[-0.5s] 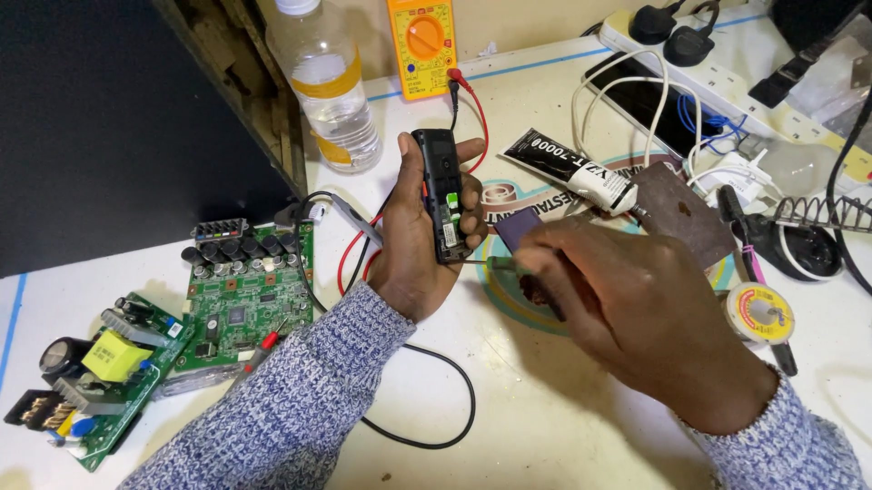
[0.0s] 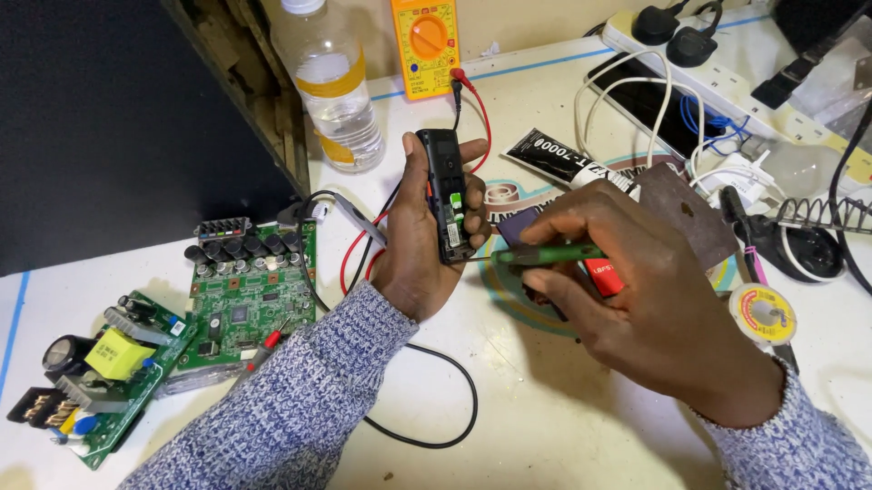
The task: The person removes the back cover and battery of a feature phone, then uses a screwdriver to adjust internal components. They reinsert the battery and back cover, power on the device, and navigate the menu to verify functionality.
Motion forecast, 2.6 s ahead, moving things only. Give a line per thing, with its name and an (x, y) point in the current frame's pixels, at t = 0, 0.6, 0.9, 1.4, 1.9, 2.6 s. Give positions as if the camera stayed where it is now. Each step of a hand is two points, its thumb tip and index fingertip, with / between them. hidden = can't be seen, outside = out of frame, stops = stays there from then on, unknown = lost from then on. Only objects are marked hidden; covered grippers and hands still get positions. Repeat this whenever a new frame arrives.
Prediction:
black feature phone: (447, 195) (443, 195) (444, 196) (444, 196) (442, 194) (490, 204)
green-handled screwdriver: (538, 255) (543, 260) (542, 267) (541, 265) (558, 253) (662, 221)
left hand: (405, 138)/(487, 146) (399, 139)/(485, 150) (400, 137)/(486, 151) (401, 137)/(486, 151) (401, 134)/(482, 150) (545, 248)/(539, 203)
right hand: (529, 271)/(531, 240) (535, 270)/(526, 253) (523, 275)/(511, 261) (522, 273)/(513, 259) (546, 257)/(534, 241) (649, 217)/(643, 208)

